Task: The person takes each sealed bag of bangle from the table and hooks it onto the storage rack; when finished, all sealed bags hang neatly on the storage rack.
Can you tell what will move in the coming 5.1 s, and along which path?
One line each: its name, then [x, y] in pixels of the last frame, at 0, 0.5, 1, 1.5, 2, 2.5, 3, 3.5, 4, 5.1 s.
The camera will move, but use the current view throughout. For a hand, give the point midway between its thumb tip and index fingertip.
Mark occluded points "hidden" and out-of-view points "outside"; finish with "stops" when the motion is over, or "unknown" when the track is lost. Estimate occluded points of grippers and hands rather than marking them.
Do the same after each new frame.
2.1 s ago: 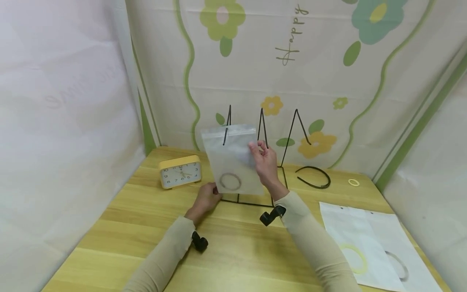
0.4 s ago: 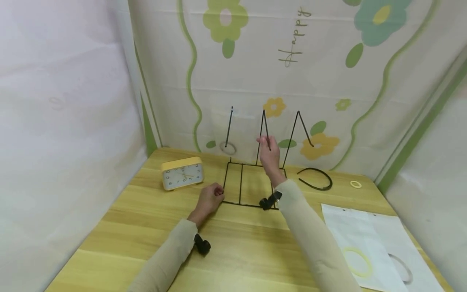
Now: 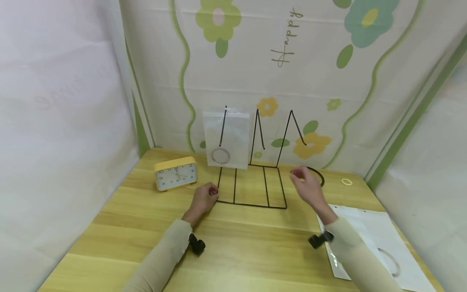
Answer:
sealed bag with yellow bangle: [354, 227] [354, 227] [352, 240] [355, 237] [335, 218] [305, 191] [280, 182] [271, 181] [266, 177] [259, 152]
right hand: [293, 173] [362, 226] [367, 232] [377, 218] unknown

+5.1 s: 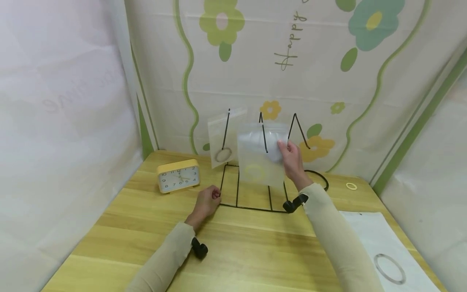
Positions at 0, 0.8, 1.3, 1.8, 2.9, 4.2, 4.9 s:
sealed bag with yellow bangle: [262, 155] [261, 146] [261, 144] [257, 140] stops
sealed bag with gray bangle: [384, 251] [384, 251] [384, 251] [384, 251] [378, 251] [356, 227] [321, 200]
right hand: [279, 141] [278, 131] [277, 131] [286, 138] [385, 229] [380, 211] [345, 184]

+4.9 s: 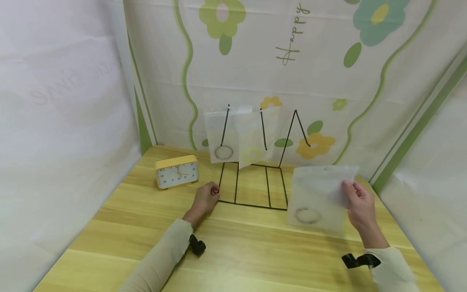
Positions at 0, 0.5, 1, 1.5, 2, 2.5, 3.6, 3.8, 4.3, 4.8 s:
sealed bag with gray bangle: [321, 200] [309, 179] [304, 176] [300, 172] [295, 162] [294, 152] [292, 143] [291, 142] [289, 141] hidden
right hand: [345, 182] [336, 164] [330, 161] [325, 158] [322, 152] [318, 139] [315, 130] stops

